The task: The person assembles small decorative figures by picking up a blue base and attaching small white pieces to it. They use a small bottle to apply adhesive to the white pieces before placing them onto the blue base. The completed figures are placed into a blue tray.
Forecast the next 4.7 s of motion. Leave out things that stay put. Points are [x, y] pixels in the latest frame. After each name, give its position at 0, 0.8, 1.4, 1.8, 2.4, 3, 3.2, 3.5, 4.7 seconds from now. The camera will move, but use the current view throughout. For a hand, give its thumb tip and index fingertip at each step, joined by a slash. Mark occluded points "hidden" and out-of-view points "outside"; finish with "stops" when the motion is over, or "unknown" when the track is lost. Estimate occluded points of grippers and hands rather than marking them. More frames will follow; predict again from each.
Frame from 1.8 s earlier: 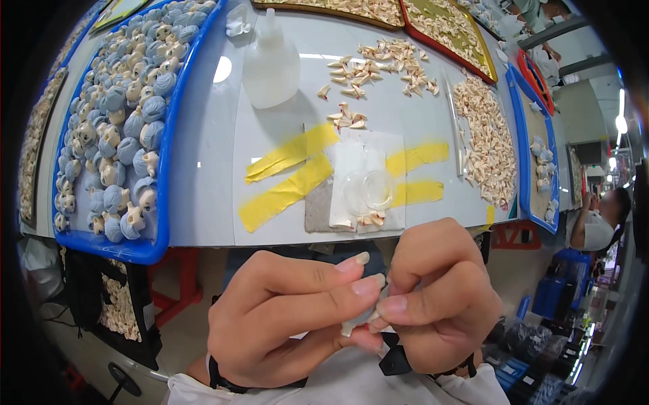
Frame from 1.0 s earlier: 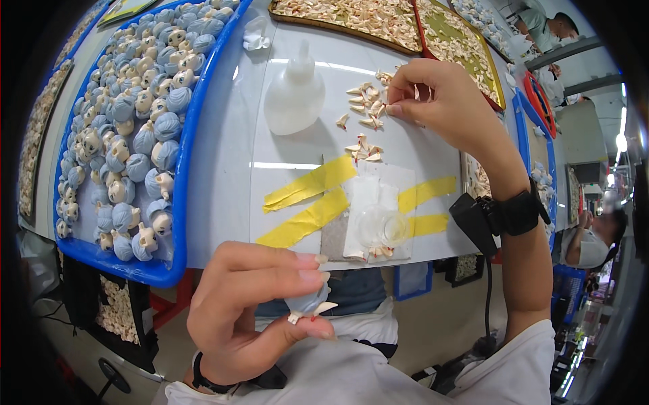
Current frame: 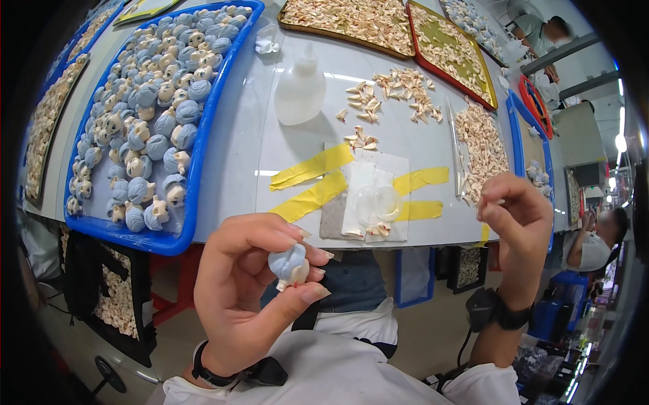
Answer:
blue-haired doll head: [289, 266] [320, 288] [342, 289] [340, 279] [355, 290] [344, 288] [379, 275] [532, 195] hidden
small cream pointed ear piece: [299, 273] [333, 294] [348, 301] hidden hidden hidden hidden hidden hidden
small cream pointed ear piece: [481, 211] [435, 197] [393, 199] [390, 210] [369, 293] [362, 286] hidden hidden hidden
left hand: [332, 299]/[293, 229] [345, 322]/[343, 308] [351, 327]/[347, 322] [351, 314]/[341, 273] [368, 324]/[353, 260] [364, 311]/[350, 268] [375, 302]/[390, 280] [288, 267]/[254, 224] [131, 147]/[128, 112]
right hand: [485, 210]/[488, 194] [439, 210]/[449, 195] [417, 207]/[416, 198] [415, 217]/[418, 206] [368, 294]/[392, 284] [378, 302]/[386, 270] [379, 305]/[379, 251] [529, 201]/[528, 190] [489, 178]/[494, 172]

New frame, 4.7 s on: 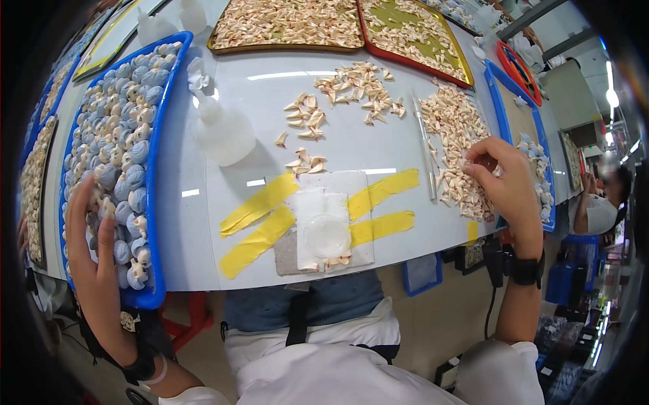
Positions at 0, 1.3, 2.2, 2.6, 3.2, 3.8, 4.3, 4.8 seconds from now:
blue-haired doll head: hidden [107, 231] [232, 306] [252, 301] [271, 307] [277, 310] [275, 303] [271, 293]
small cream pointed ear piece: [467, 164] [499, 154] [486, 172] [482, 175] [481, 185] [467, 219] [448, 227] [408, 209]
left hand: [108, 211]/[98, 179] [115, 236]/[110, 217] [254, 331]/[232, 285] [275, 323]/[259, 285] [290, 321]/[282, 295] [294, 329]/[285, 300] [296, 322]/[280, 286] [294, 324]/[269, 278]
right hand: [473, 170]/[478, 162] [503, 157]/[511, 161] [496, 171]/[490, 164] [494, 176]/[485, 170] [489, 184]/[483, 183] [478, 218]/[473, 209] [452, 231]/[457, 220] [413, 217]/[421, 202]

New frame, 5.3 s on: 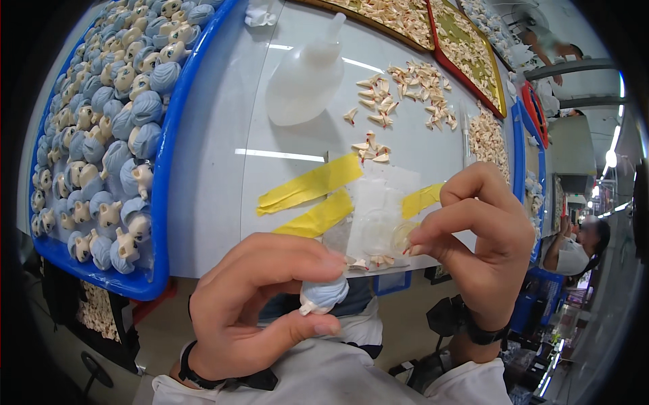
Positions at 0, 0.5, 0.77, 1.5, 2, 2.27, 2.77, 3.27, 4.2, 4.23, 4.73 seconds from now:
blue-haired doll head: [323, 293] [326, 298] [333, 295] [370, 342] [346, 321] [350, 327] [341, 321] [329, 329] [327, 335] [327, 334] [303, 326]
small cream pointed ear piece: [408, 246] [408, 232] [402, 238] [384, 353] [363, 328] [366, 334] [358, 328] [347, 338] [343, 342] [342, 340] [307, 338]
small cream pointed ear piece: hidden hidden hidden hidden hidden hidden [423, 99] [465, 121] [477, 192] [478, 195] [479, 239]
left hand: [340, 328]/[327, 266] [337, 335]/[326, 275] [345, 333]/[335, 269] [372, 369]/[367, 333] [356, 340]/[355, 307] [353, 337]/[357, 312] [342, 330]/[349, 305] [344, 345]/[341, 315] [340, 350]/[338, 316] [339, 350]/[338, 315] [339, 361]/[300, 299]
right hand: [420, 249]/[426, 229] [424, 240]/[431, 216] [419, 242]/[425, 222] [363, 352]/[405, 345] [492, 174]/[500, 143] [443, 104]/[433, 73] [435, 98]/[436, 90] [475, 121]/[475, 115] [483, 256]/[488, 248] [484, 264]/[489, 255] [465, 250]/[488, 238]

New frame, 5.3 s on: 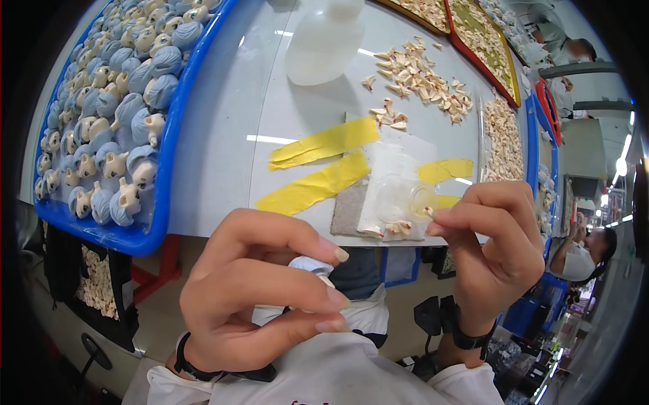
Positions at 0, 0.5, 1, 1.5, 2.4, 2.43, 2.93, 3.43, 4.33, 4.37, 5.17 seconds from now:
blue-haired doll head: [311, 271] [328, 281] [375, 298] [372, 306] [542, 198] [541, 192] hidden hidden hidden hidden hidden
blue-haired doll head: hidden hidden hidden hidden hidden hidden hidden hidden [37, 185] [41, 197] [327, 251]
small cream pointed ear piece: [309, 284] [305, 271] hidden hidden hidden hidden hidden hidden hidden hidden hidden
small cream pointed ear piece: [430, 212] [419, 211] [405, 300] [387, 305] hidden hidden hidden hidden hidden hidden hidden
small cream pointed ear piece: hidden hidden hidden hidden hidden hidden hidden hidden [532, 192] [532, 195] [424, 189]
left hand: [340, 327]/[319, 303] [364, 320]/[338, 253] [405, 357]/[360, 257] [389, 364]/[359, 277] [41, 185]/[39, 151] unknown
right hand: [438, 220]/[451, 213] [436, 221]/[447, 213] [399, 300]/[426, 294] [399, 301]/[415, 300] [539, 210]/[546, 193] [540, 207]/[547, 189] [512, 152]/[511, 129] [515, 154]/[515, 146] [537, 192]/[542, 188] [534, 193]/[540, 189] [448, 191]/[454, 181]

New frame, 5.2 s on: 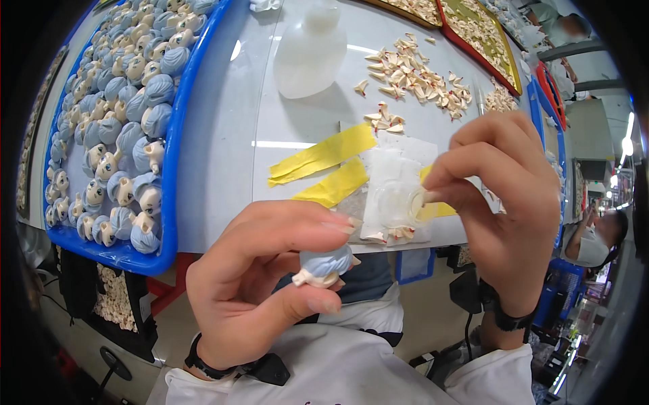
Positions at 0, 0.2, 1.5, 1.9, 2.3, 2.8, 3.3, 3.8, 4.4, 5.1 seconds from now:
blue-haired doll head: [326, 263] [322, 262] [330, 270] [310, 254] [306, 264] [311, 283] [326, 282] [338, 287] [352, 285] [373, 287]
small cream pointed ear piece: [424, 192] [413, 207] [351, 276] [333, 259] [329, 269] [331, 287] [342, 288] [341, 288] [344, 287] [348, 286]
small cream pointed ear piece: hidden hidden hidden [426, 95] [471, 85] [519, 135] [510, 184] [494, 233] [422, 207] [427, 279]
left hand: [353, 318]/[317, 221] [362, 329]/[323, 225] [349, 299]/[334, 242] [329, 284]/[314, 223] [327, 292]/[314, 234] [334, 311]/[314, 253] [359, 321]/[316, 249] [360, 315]/[336, 254] [364, 342]/[356, 297] [405, 326]/[352, 238]
right hand: [448, 192]/[453, 182] [444, 199]/[446, 189] [452, 90]/[445, 67] [440, 97]/[436, 83] [479, 87]/[482, 82] [523, 135]/[526, 127] [507, 264]/[503, 248] [487, 238]/[502, 226] [444, 211]/[452, 203] [422, 284]/[442, 269]

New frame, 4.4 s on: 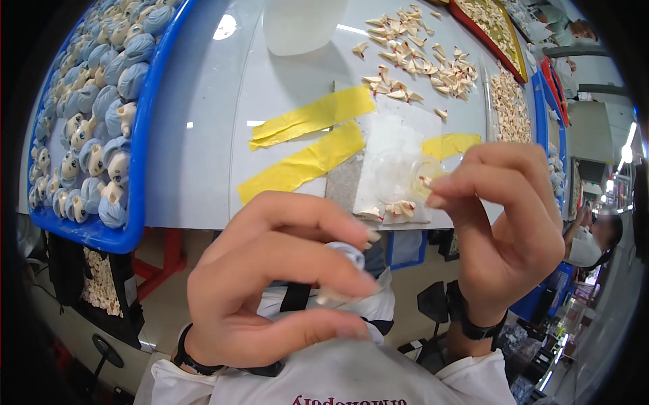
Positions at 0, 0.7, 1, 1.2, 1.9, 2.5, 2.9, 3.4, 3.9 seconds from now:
blue-haired doll head: [343, 269] [368, 273] [374, 294] [368, 292] [564, 194] hidden hidden hidden hidden
small cream pointed ear piece: [426, 182] [433, 265] [390, 286] [383, 283] hidden hidden hidden hidden hidden
small cream pointed ear piece: hidden hidden hidden hidden hidden hidden hidden [523, 140] [534, 149]
left hand: [355, 336]/[347, 283] [407, 323]/[345, 212] [398, 367]/[343, 248] [395, 358]/[347, 250] [293, 274]/[264, 249] unknown
right hand: [449, 190]/[461, 179] [427, 271]/[451, 254] [392, 280]/[416, 284] [391, 287]/[413, 284] [553, 197]/[554, 183] [547, 175]/[550, 159] [517, 148]/[521, 140] [525, 145]/[528, 140] [539, 158]/[540, 153]

